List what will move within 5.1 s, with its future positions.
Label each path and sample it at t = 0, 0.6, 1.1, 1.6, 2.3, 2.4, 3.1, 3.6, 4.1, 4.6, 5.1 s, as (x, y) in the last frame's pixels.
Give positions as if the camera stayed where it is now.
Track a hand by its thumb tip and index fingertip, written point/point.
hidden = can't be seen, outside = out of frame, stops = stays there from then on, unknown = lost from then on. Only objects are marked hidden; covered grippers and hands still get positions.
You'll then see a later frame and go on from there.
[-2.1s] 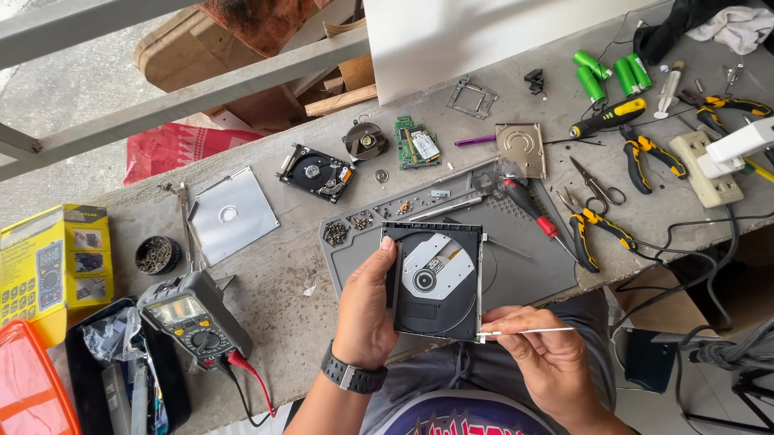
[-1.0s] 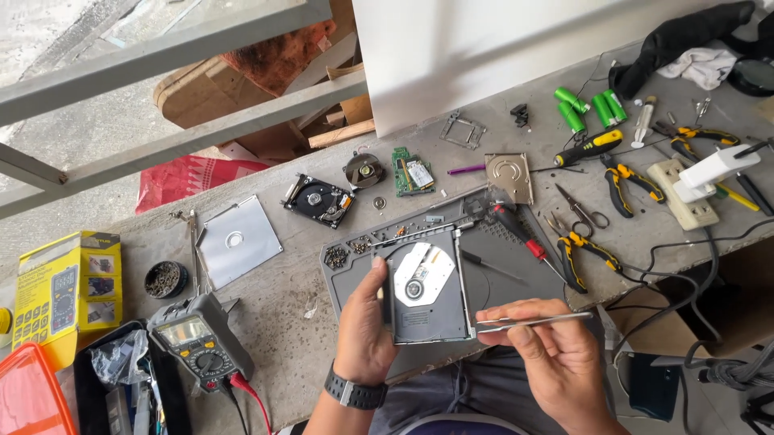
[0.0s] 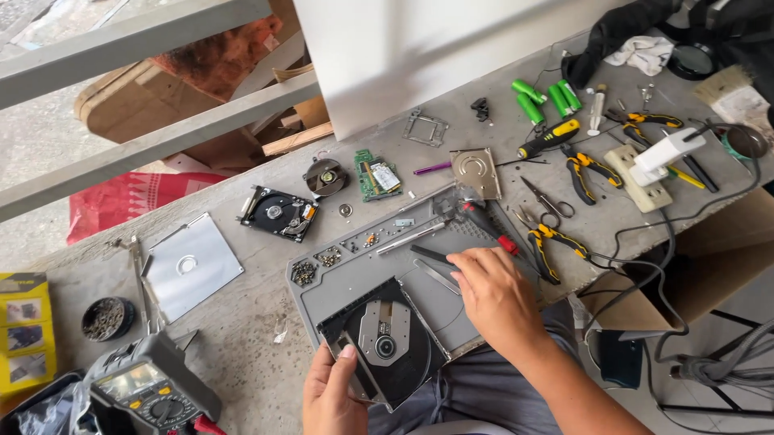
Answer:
small black precision screwdriver: (439, 257) (394, 279) (401, 337) (377, 339) (445, 321) (451, 300) (489, 290) (482, 315) (487, 294) (472, 286) (414, 319)
left hand: (350, 348)/(350, 326) (355, 375)/(323, 352) (350, 372)/(321, 352) (448, 372)/(394, 311) (445, 363)/(397, 309) (446, 363)/(398, 309) (448, 367)/(386, 311) (452, 365)/(404, 283) (449, 371)/(404, 292) stops
right hand: (458, 273)/(450, 259) (447, 293)/(440, 281) (461, 349)/(466, 332) (452, 348)/(444, 342) (452, 356)/(448, 353) (454, 342)/(452, 339) (464, 327)/(461, 326) (457, 346)/(451, 342) (469, 333)/(469, 331) (453, 337)/(448, 329) (450, 354)/(428, 334)

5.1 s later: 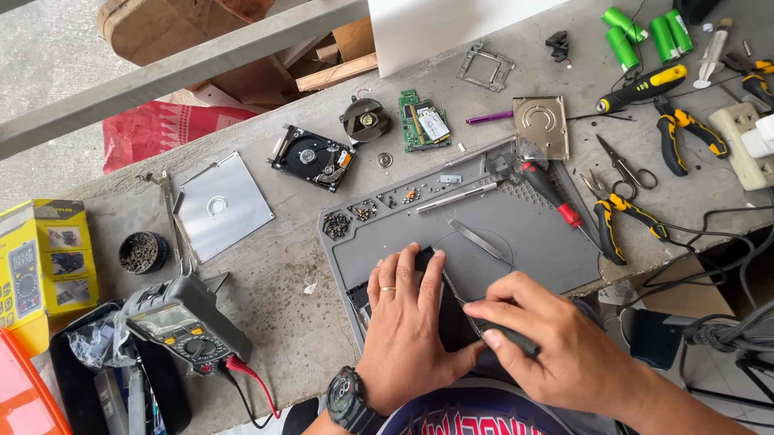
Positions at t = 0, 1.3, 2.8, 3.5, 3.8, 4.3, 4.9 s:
black optical drive tray with silver mechanism: (414, 304) (413, 313) (415, 314) (426, 312) (426, 311) (424, 315) (422, 326)
small black precision screwdriver: (501, 330) (492, 313) (483, 286) (491, 279) (487, 281) (490, 286) (493, 318)
left hand: (487, 341)/(439, 256) (479, 358)/(435, 264) (483, 356)/(433, 262) (492, 358)/(437, 263) (493, 360)/(436, 263) (492, 361)/(432, 262) (478, 385)/(452, 276)
right hand: (492, 331)/(469, 307) (494, 317)/(475, 318) (490, 291)/(482, 297) (487, 279)/(468, 285) (484, 284)/(466, 289) (491, 296)/(474, 291) (500, 322)/(479, 316)

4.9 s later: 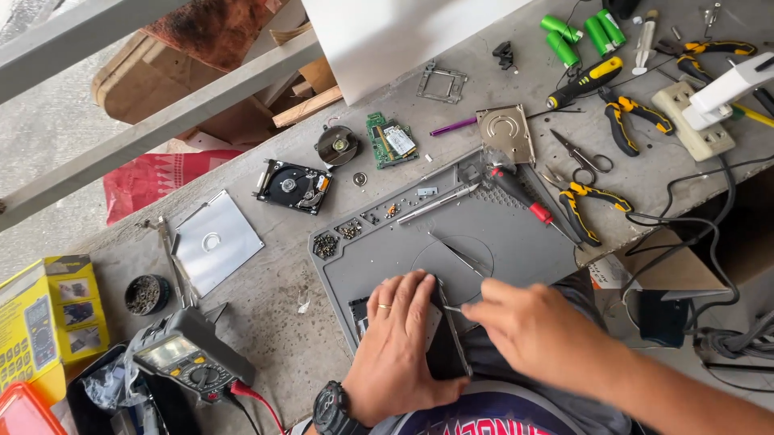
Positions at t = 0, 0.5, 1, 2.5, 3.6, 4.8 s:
black optical drive tray with silver mechanism: (410, 330) (422, 333) (421, 334) (419, 342) (423, 339) (416, 336)
small black precision screwdriver: (476, 314) (495, 320) (495, 324) (491, 309) (499, 325) hidden
left hand: (470, 380)/(430, 279) (469, 393)/(448, 287) (470, 393)/(450, 288) (475, 398)/(445, 290) stops
right hand: (484, 317)/(464, 314) (490, 325)/(473, 323) (494, 327)/(473, 322) (498, 311)/(497, 320) (498, 327)/(484, 321) (477, 322)/(472, 325)

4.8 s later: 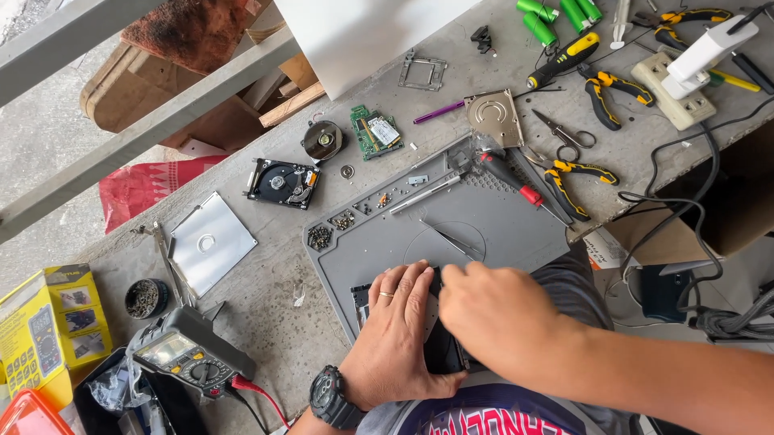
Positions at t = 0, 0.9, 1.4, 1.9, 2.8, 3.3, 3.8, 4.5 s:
black optical drive tray with silver mechanism: (408, 323) (416, 324) (381, 324) (363, 302) (353, 329) (328, 321) (330, 315) (334, 313)
metal drive casing with green circuit board: hidden (445, 328) (407, 322) (392, 289) (435, 281) (426, 279) (388, 270) (388, 270)
small black precision screwdriver: hidden (468, 296) (411, 275) (475, 222) (478, 247) (477, 245) (488, 236) (488, 236)
left hand: (467, 380)/(432, 272) (454, 398)/(408, 268) (414, 391)/(355, 262) (408, 341)/(321, 237) (415, 354)/(306, 288) (389, 355)/(261, 303) (397, 342)/(272, 317) (394, 348)/(271, 323)
right hand: (468, 306)/(463, 310) (454, 296)/(441, 283) (420, 281)/(404, 266) (464, 234)/(462, 223) (458, 260)/(425, 228) (445, 249)/(419, 238) (466, 359)/(450, 362) (456, 352)/(443, 348)

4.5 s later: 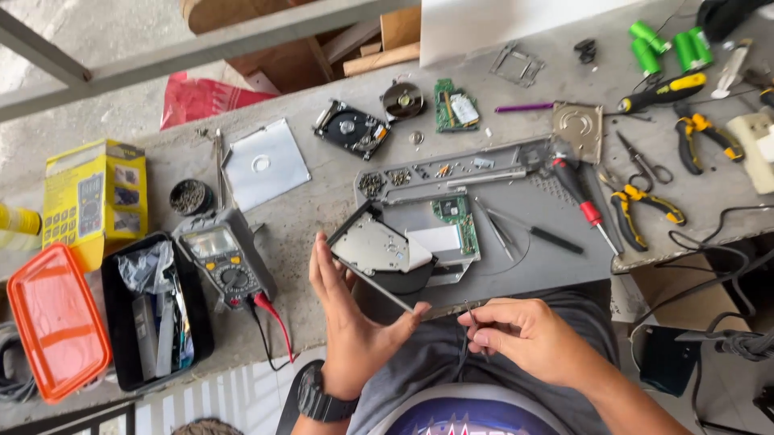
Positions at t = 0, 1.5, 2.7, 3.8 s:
black optical drive tray with silver mechanism: (381, 255) (374, 265) (380, 280) (372, 267)
metal drive casing with green circuit board: (438, 236) (438, 236) (454, 255) (455, 214)
thin metal slide rail: (476, 329) (376, 168) stops
left hand: (426, 307)/(320, 244) (356, 293)/(316, 260) (381, 311)/(336, 306) (348, 272)/(324, 260)
right hand: (474, 335)/(461, 329) (447, 205)/(435, 194) (505, 277)/(502, 260) (507, 199)/(513, 190)

